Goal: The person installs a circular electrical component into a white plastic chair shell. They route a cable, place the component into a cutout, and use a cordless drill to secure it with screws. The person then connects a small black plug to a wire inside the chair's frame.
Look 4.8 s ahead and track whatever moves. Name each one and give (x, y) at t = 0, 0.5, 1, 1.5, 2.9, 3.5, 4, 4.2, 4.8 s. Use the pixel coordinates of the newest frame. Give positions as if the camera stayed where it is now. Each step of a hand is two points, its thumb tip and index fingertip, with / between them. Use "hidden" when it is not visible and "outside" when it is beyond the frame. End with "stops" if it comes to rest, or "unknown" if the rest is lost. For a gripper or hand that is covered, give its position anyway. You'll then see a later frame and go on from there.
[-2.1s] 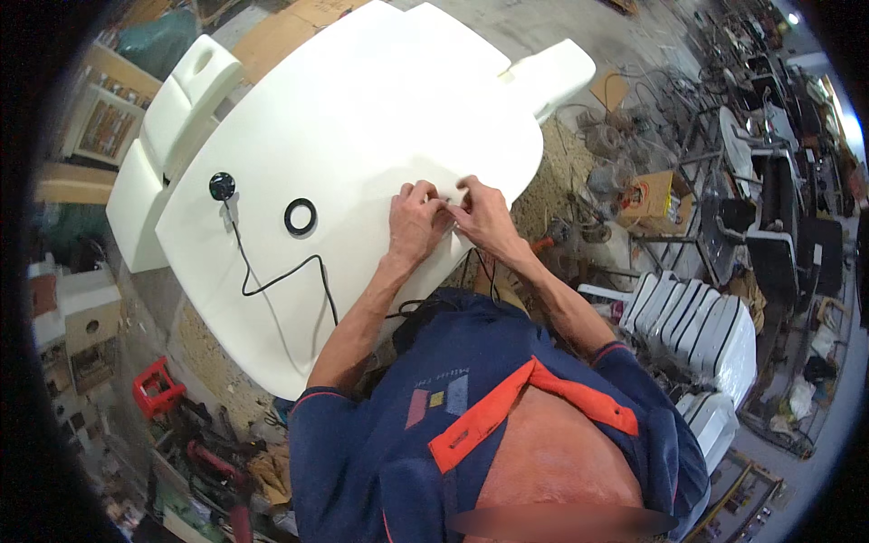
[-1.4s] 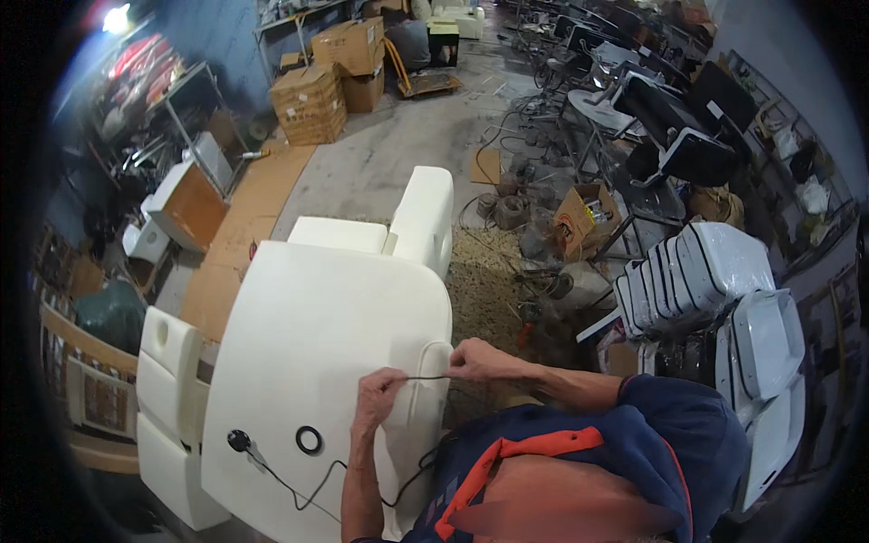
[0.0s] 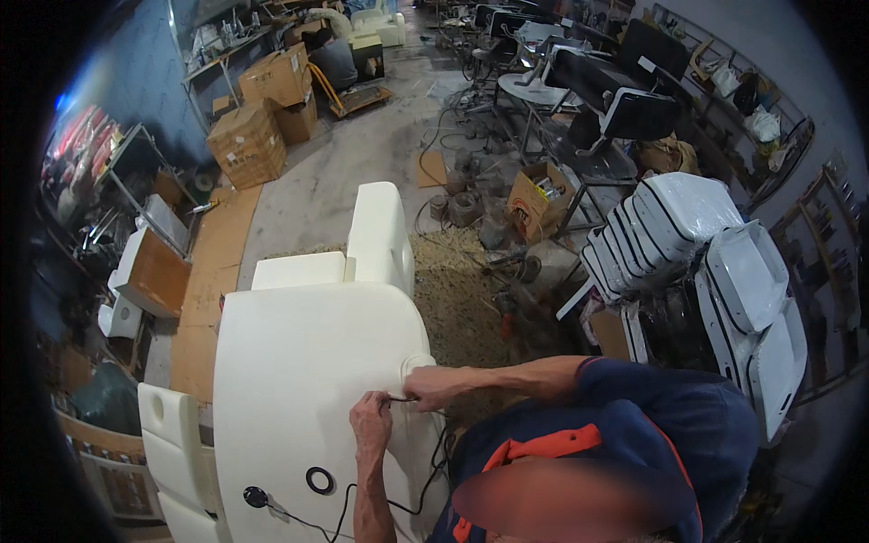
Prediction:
left hand: (386, 402)/(388, 397) (386, 405)/(387, 397) (390, 404)/(389, 396) (396, 400)/(388, 397) (396, 405)/(397, 396) (396, 399)/(392, 389) (389, 399)/(384, 389) (390, 396)/(387, 388) (408, 421)/(399, 413)
right hand: (422, 406)/(421, 399) (418, 391)/(417, 395) (416, 399)/(416, 401) (407, 401)/(408, 396) (397, 395)/(394, 390) (409, 383)/(414, 387) (386, 391)/(384, 389) (408, 391)/(399, 383) (392, 389)/(394, 385)

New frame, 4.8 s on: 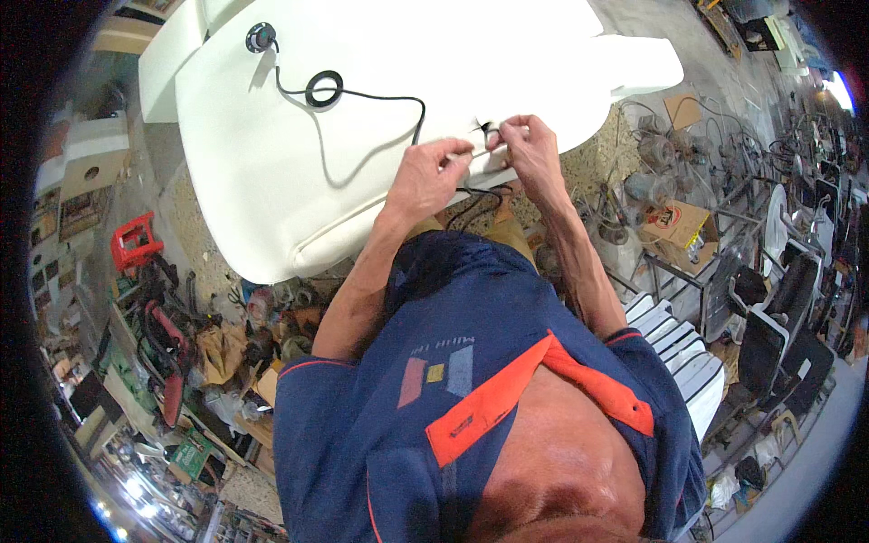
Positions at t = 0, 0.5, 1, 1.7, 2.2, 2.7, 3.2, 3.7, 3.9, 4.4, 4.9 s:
round black electrical component with cable: (261, 38) (272, 34) (272, 29) (209, 58) (245, 51) (280, 37) (285, 32) (278, 38) (274, 42) (267, 46) (280, 45)
left hand: (466, 161)/(468, 146) (454, 150)/(457, 157) (351, 245)/(345, 244) (196, 430)/(211, 372) (353, 399)/(339, 368) (418, 203)/(404, 225) (469, 152)/(483, 155) (303, 245)/(309, 243) (338, 261)/(326, 272) (347, 230)/(354, 251) (415, 210)/(425, 227)
right hand: (497, 128)/(498, 129) (491, 145)/(489, 134) (526, 135)/(526, 150) (472, 158)/(456, 103) (524, 189)/(523, 175) (521, 176)/(527, 167) (511, 137)/(513, 135) (468, 125)/(461, 127) (504, 117)/(502, 105) (504, 142)/(497, 110) (504, 195)/(499, 172)

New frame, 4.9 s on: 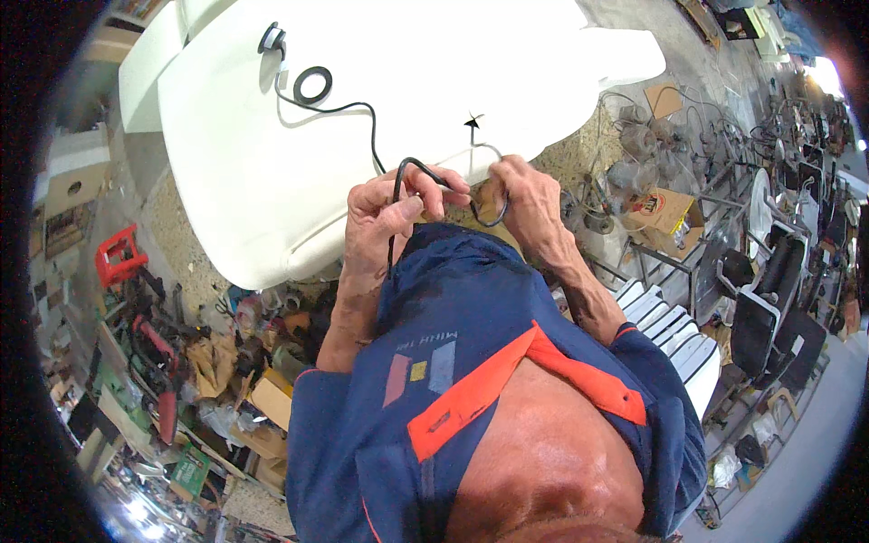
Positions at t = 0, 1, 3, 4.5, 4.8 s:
round black electrical component with cable: (272, 39) (280, 31) (174, 64) (459, 155) (466, 128)
left hand: (419, 202)/(430, 220) (433, 132)/(451, 153) (169, 65)/(171, 45) (475, 134)/(484, 130) (478, 105)/(483, 120)
right hand: (498, 187)/(492, 165) (467, 126)/(469, 122) (456, 112)/(468, 114) (550, 134)/(537, 121) (536, 166)/(517, 147)

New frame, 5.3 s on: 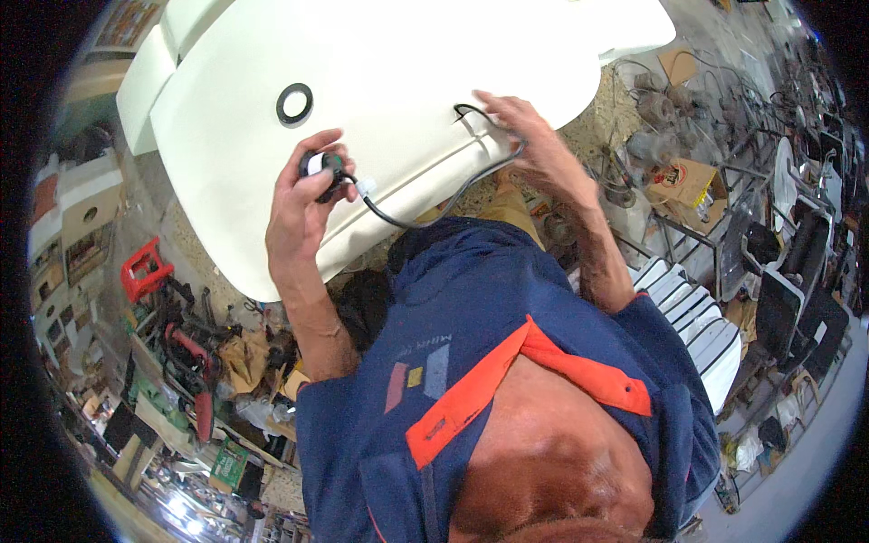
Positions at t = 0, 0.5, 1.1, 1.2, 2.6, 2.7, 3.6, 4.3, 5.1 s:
round black electrical component with cable: (323, 172) (291, 204) (281, 221) (281, 218) (423, 106) (447, 110) (475, 114) (472, 118) (468, 118)
left hand: (332, 166)/(341, 134) (314, 197)/(278, 171) (311, 204)/(268, 199) (306, 202)/(263, 200) (453, 126)/(420, 81) (469, 130)/(443, 83) (443, 134)/(429, 95) (455, 131)/(450, 122) (458, 126)/(449, 106)
right hand: (498, 138)/(477, 97) (498, 133)/(485, 106) (474, 127)/(467, 97) (482, 130)/(475, 89) (478, 116)/(467, 84) (490, 118)/(482, 94) (465, 129)/(474, 87) (468, 138)/(473, 96) (479, 142)/(470, 98)

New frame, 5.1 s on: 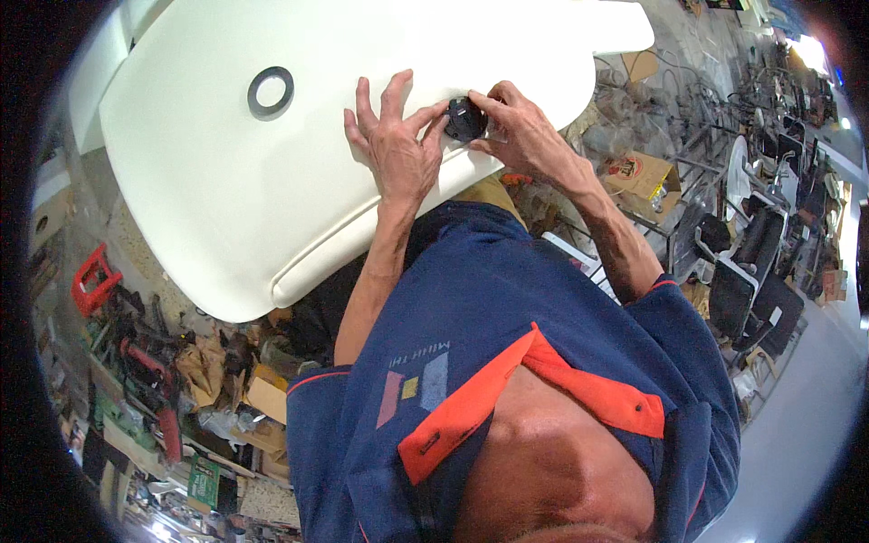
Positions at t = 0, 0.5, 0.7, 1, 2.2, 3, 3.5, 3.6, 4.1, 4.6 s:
left hand: (451, 126)/(445, 105) (455, 150)/(448, 112) (456, 152)/(449, 117) (452, 149)/(448, 116) (452, 134)/(423, 89) (438, 140)/(383, 69) (433, 136)/(391, 63) (431, 141)/(395, 67) (396, 132)/(369, 61) (391, 144)/(356, 74)
right hand: (474, 145)/(469, 98) (477, 136)/(467, 97) (475, 139)/(467, 102) (431, 54)/(439, 39) (414, 94)/(429, 62) (410, 72)/(422, 30) (421, 77)/(436, 32) (421, 78)/(438, 36) (395, 71)/(426, 36) (382, 86)/(410, 42)

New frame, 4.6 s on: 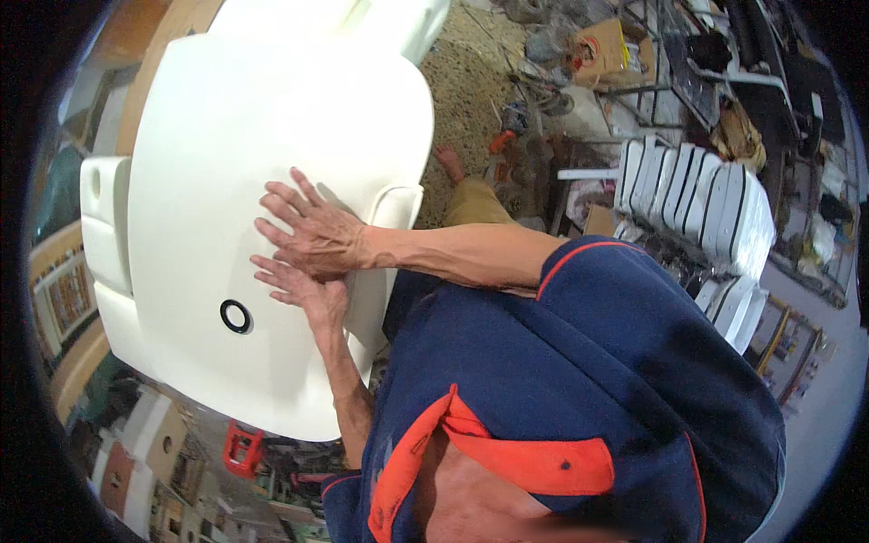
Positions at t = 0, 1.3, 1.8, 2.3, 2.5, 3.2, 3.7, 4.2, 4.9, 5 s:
left hand: (338, 262)/(269, 248) (496, 264)/(503, 259) (406, 279)/(413, 279) (394, 257)/(399, 260) (402, 184)/(405, 192) (467, 63)/(460, 74) (504, 28)/(495, 33) (501, 21)/(488, 27) (526, 45)/(526, 48) (546, 65)/(546, 66)
right hand: (280, 261)/(263, 220) (479, 186)/(468, 191) (516, 88)/(501, 82) unknown

